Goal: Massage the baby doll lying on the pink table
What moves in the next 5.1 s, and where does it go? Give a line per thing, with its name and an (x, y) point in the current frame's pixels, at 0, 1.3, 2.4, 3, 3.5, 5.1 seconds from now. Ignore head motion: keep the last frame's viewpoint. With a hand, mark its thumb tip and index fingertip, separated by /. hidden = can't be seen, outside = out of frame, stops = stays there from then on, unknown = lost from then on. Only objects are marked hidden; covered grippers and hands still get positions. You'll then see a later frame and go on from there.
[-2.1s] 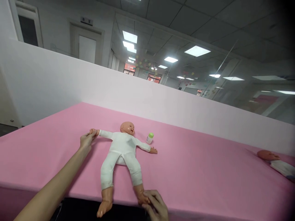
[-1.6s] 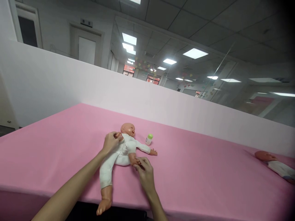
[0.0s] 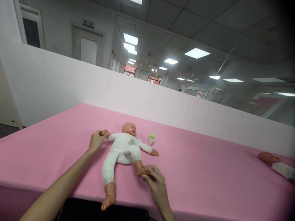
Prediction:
left hand: (109, 133)/(105, 137) (104, 129)/(102, 131) (117, 131)/(114, 134) (111, 129)/(107, 132) unknown
right hand: (143, 172)/(141, 168) (147, 181)/(145, 177) (141, 168)/(139, 163) (144, 177)/(142, 174) (137, 166)/(136, 163) (143, 192)/(143, 185)

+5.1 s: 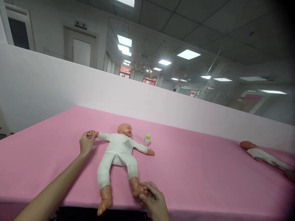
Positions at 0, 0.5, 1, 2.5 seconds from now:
left hand: (97, 133)/(93, 133) (90, 137)/(87, 136) (88, 136)/(87, 132) (126, 131)/(119, 122)
right hand: (139, 193)/(139, 186) (133, 209)/(132, 199) (138, 155)/(134, 163) (129, 135)/(128, 136)

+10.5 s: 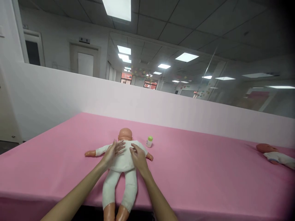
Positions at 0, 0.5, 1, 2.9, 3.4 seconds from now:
left hand: (117, 138)/(125, 141) (122, 142)/(122, 145) (121, 146)/(120, 149) (119, 159)/(118, 165) (120, 168)/(119, 168)
right hand: (131, 147)/(130, 143) (129, 144)/(127, 144) (130, 146)/(128, 148) (127, 160)/(126, 164) (128, 164)/(125, 168)

